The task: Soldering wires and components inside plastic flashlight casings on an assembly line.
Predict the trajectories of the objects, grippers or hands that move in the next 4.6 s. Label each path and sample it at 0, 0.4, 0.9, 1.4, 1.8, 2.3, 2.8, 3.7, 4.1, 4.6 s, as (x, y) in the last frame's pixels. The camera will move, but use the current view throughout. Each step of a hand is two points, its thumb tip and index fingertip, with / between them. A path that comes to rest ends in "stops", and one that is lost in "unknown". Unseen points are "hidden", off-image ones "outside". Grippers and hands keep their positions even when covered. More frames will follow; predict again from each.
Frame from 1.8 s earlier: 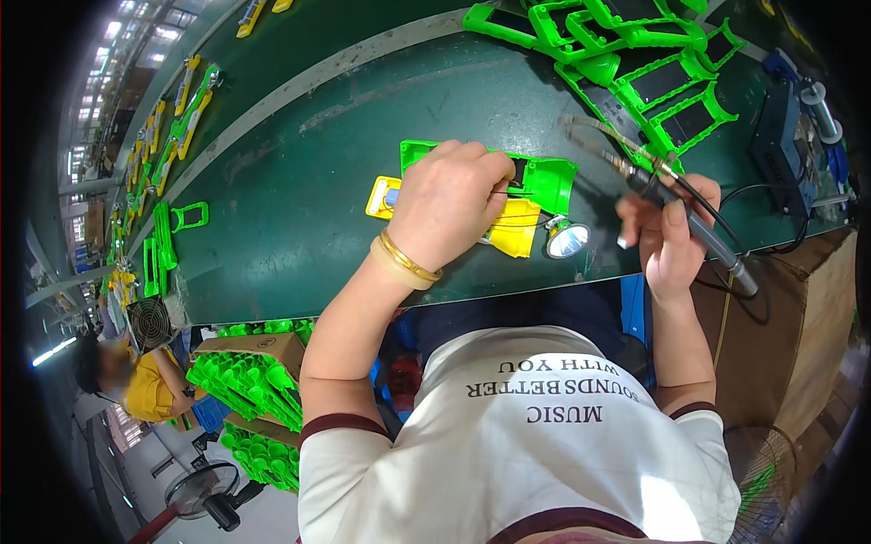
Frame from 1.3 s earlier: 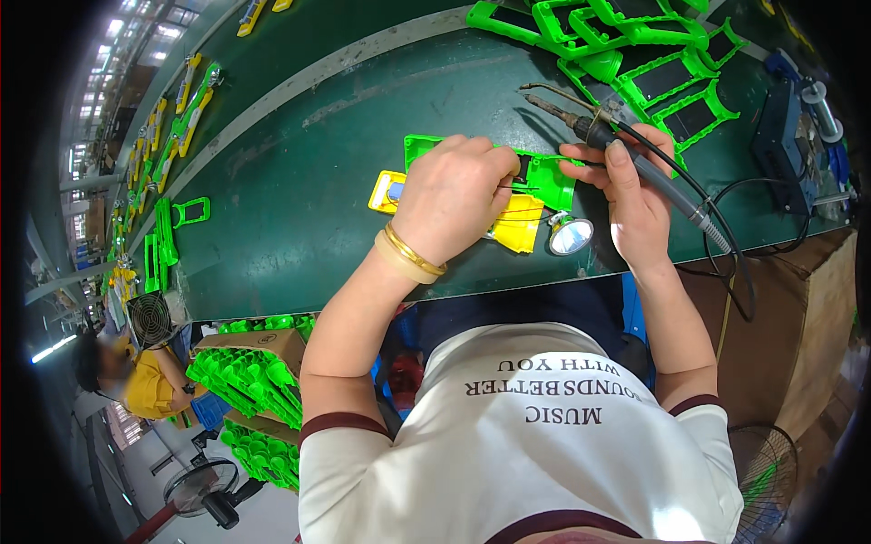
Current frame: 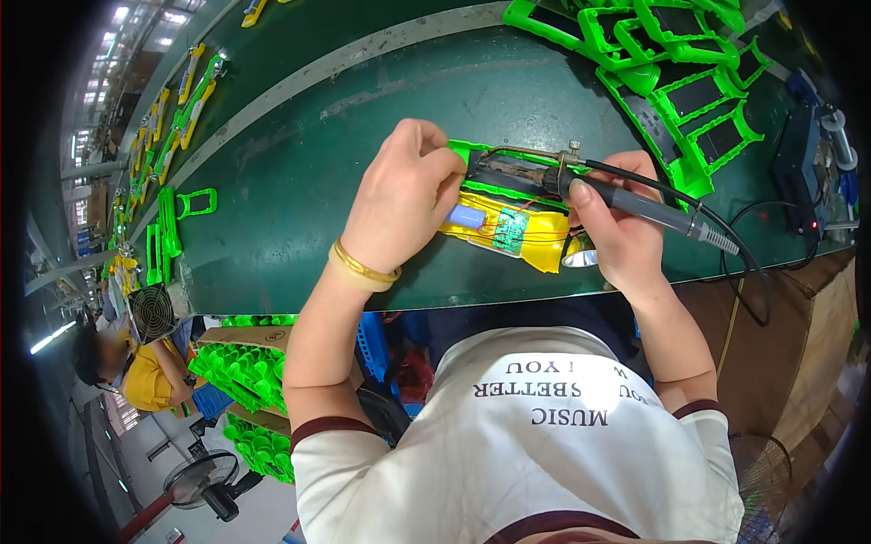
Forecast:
grey soldering iron with solder feed tube: (615, 199) (607, 199) (693, 229) (747, 250) (753, 248) (722, 241) (720, 238) (778, 266) (774, 242) (813, 318)
yellow flashlight body with battery and reflector: (501, 228) (501, 228) (501, 228) (501, 228) (501, 223) (375, 48) (314, 30) stops
green casing half with solar panel: (510, 170) (510, 170) (510, 170) (510, 170) (533, 185) (337, 51) (320, 2) stops
yellow flashlight body with battery and reflector: hidden hidden hidden hidden hidden outside outside (561, 264) (587, 267) (584, 273)
green casing half with solar panel: (651, 128) (651, 128) (651, 128) (665, 162) (650, 171) (624, 176) (632, 186) (687, 185) (670, 181) (793, 178)
left hand: (451, 176)/(454, 167) (445, 179)/(456, 168) (448, 179)/(456, 173) (446, 178)/(454, 168) (464, 179)/(477, 150) (348, 73)/(327, 43) outside (510, 269)/(540, 226) (527, 272)/(562, 228) (532, 274)/(563, 234)
right hand: (571, 192)/(597, 176) (561, 193)/(586, 180) (707, 232)/(704, 202) (761, 284)/(756, 241) (774, 279)/(761, 231) (745, 258)/(730, 219) (743, 261)/(728, 228) (789, 302)/(791, 256) (782, 261)/(778, 226) (812, 356)/(811, 283)

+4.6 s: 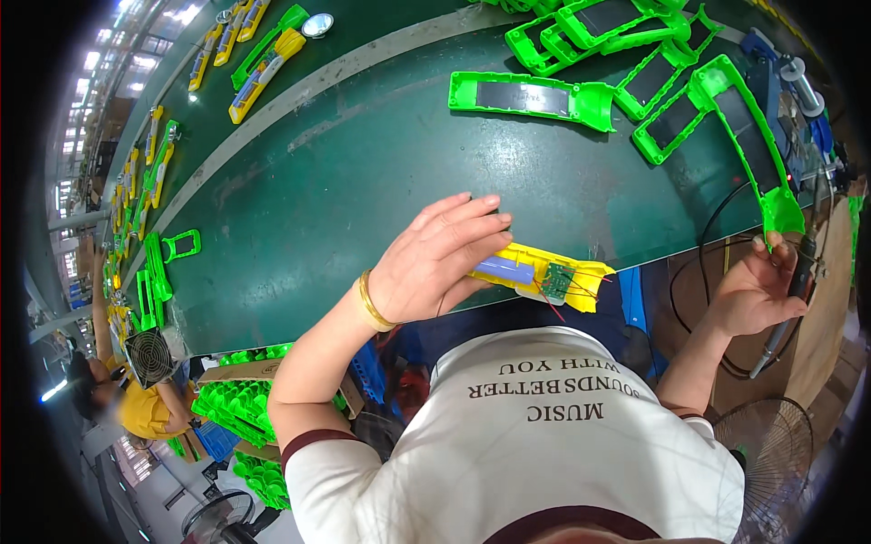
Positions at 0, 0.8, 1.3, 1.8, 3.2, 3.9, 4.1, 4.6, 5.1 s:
grey soldering iron with solder feed tube: (797, 279) (656, 210) (626, 234) (615, 237) (629, 239) (627, 241) (659, 231) (645, 230) (666, 217)
yellow flashlight body with battery and reflector: (535, 276) (465, 232) (469, 226) stops
green casing half with solar panel: (749, 139) (465, 178) stops
left hand: (487, 284)/(509, 242) (467, 261)/(479, 241) (469, 242)/(473, 230) (470, 239)/(474, 229) (457, 259)/(480, 239) (456, 260)/(480, 236) (457, 257)/(479, 238) (508, 240)/(514, 225) (512, 219)/(519, 203)
right hand: (802, 317)/(789, 243) (671, 210)/(660, 189) (616, 233)/(626, 216) (585, 235)/(605, 220) (620, 236)/(629, 222) (617, 235)/(627, 219) (662, 222)/(659, 208) (656, 223)/(643, 200) (678, 223)/(668, 194)

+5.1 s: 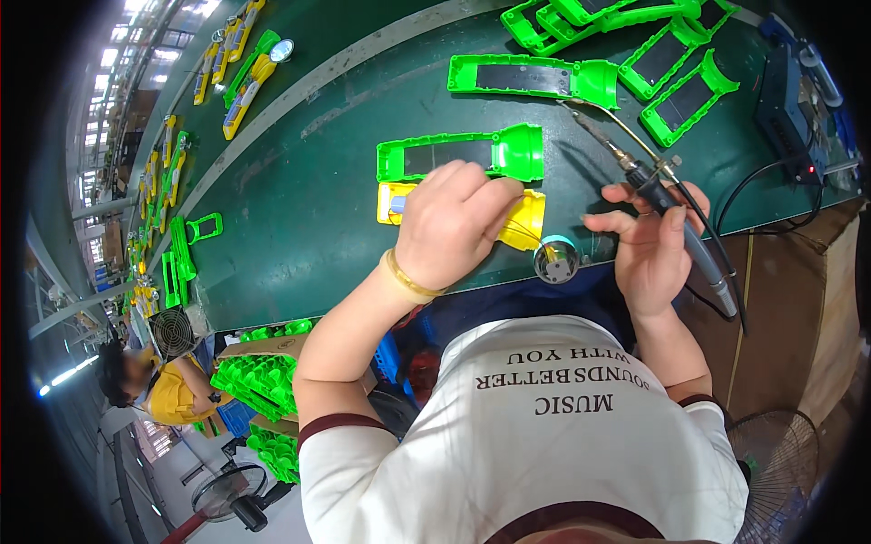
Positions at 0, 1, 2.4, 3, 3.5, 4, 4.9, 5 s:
grey soldering iron with solder feed tube: (667, 207) (615, 184) (598, 162) (624, 144) (542, 175) (518, 191) (507, 184) (510, 186)
left hand: (503, 205)/(508, 189) (469, 187)/(471, 180) (457, 205)/(445, 196) (493, 285)/(503, 245) (389, 189)/(387, 181) (381, 196)/(386, 185) (387, 189)/(389, 183) (389, 190)/(388, 181)
right hand: (679, 214)/(671, 182) (585, 183)/(606, 170) (564, 153)/(573, 133) (632, 137)/(635, 119) (513, 174)/(541, 152) (483, 194)/(507, 175) (472, 188)/(498, 172) (476, 189)/(502, 173)

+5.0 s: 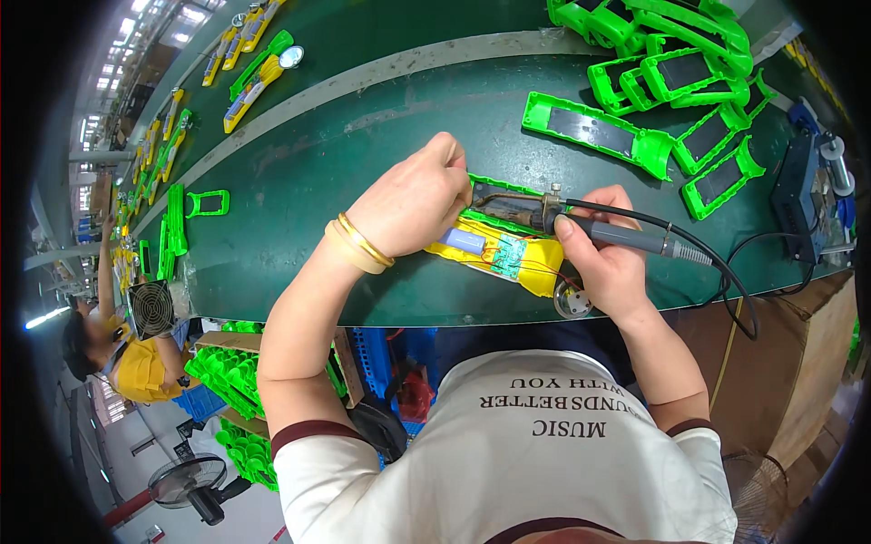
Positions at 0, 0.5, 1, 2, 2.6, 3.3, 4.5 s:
grey soldering iron with solder feed tube: (588, 230) (613, 238) (698, 212) (678, 220) (679, 209) (675, 216) (683, 208)
yellow flashlight body with battery and reflector: (493, 252) (493, 252) (493, 252) (493, 252) (506, 276) (367, 25) (367, 25)
green casing half with solar panel: (512, 204) (512, 204) (512, 204) (512, 204) (522, 262) (378, 1) (378, 1)
green casing half with solar panel: (596, 132) (596, 132) (587, 139) (582, 145) (578, 139) (576, 154) (587, 146)
left hand: (455, 205)/(457, 197) (456, 205)/(457, 198) (463, 201)/(458, 198) (461, 204)/(460, 199) (459, 278)/(477, 238) (404, 4)/outside outside
right hand: (559, 227)/(580, 216) (584, 230)/(600, 219) (722, 232)/(701, 190) (712, 246)/(682, 201) (719, 237)/(687, 190) (709, 238)/(678, 205) (717, 227)/(693, 191)

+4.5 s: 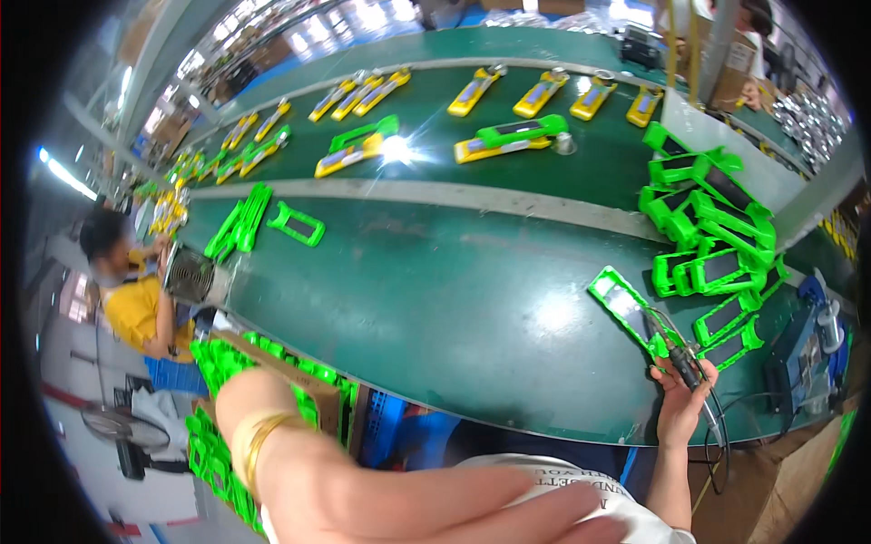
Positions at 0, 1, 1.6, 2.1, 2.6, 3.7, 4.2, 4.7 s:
grey soldering iron with solder feed tube: (687, 370) (684, 371) (678, 365) (680, 373) (683, 381) (682, 382) (661, 358) (694, 392)
green casing half with solar panel: (627, 310) (623, 311) (617, 312) (611, 282) (613, 312) (620, 312) (592, 329) (591, 316)
yellow flashlight body with battery and reflector: (472, 92) (472, 92) (472, 92) (472, 92) (472, 92) (417, 78) (579, 375) (570, 359)
left hand: outside/(615, 534) outside (645, 535)/(660, 515) (686, 511)/(755, 436) (231, 388)/(251, 379) (407, 102)/(390, 94) (537, 378)/(554, 341) (530, 361)/(551, 320)
right hand: (709, 386)/(698, 358) (706, 389)/(695, 362) (703, 385)/(693, 359) (710, 388)/(699, 361) (703, 395)/(688, 372) (696, 399)/(685, 374) (677, 363)/(655, 344) (700, 388)/(700, 381)

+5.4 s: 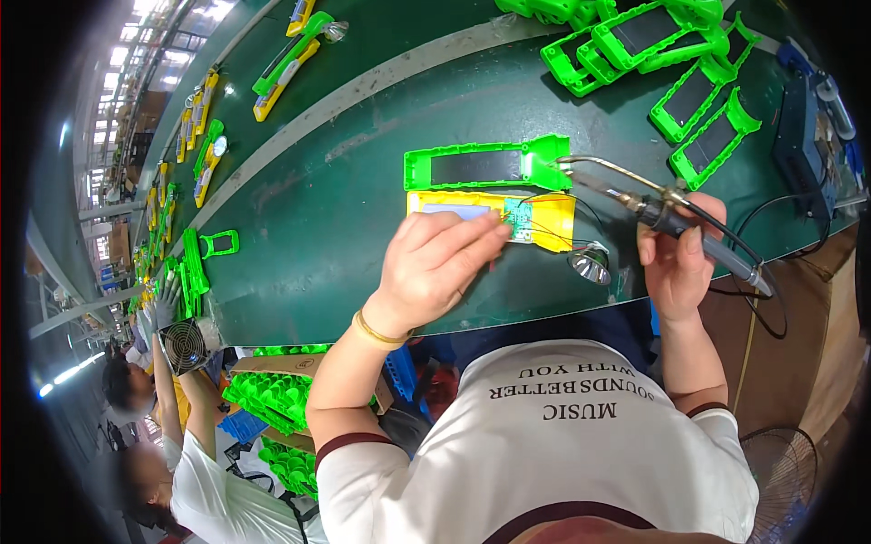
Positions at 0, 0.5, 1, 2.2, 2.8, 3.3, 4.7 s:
grey soldering iron with solder feed tube: (680, 228) (654, 241) (648, 254) (663, 251) (670, 259) (660, 260) (697, 240)
left hand: (488, 250)/(502, 232) (498, 254)/(500, 245) (491, 234)/(492, 225) (474, 247)/(450, 216) (487, 244)/(502, 232) (489, 251)/(510, 235) (532, 211)/(531, 199)
right hand: (693, 232)/(686, 201) (647, 235)/(659, 218) (626, 250)/(645, 235) (653, 246)/(663, 229) (654, 253)/(669, 234) (648, 254)/(660, 240) (716, 235)/(705, 229)

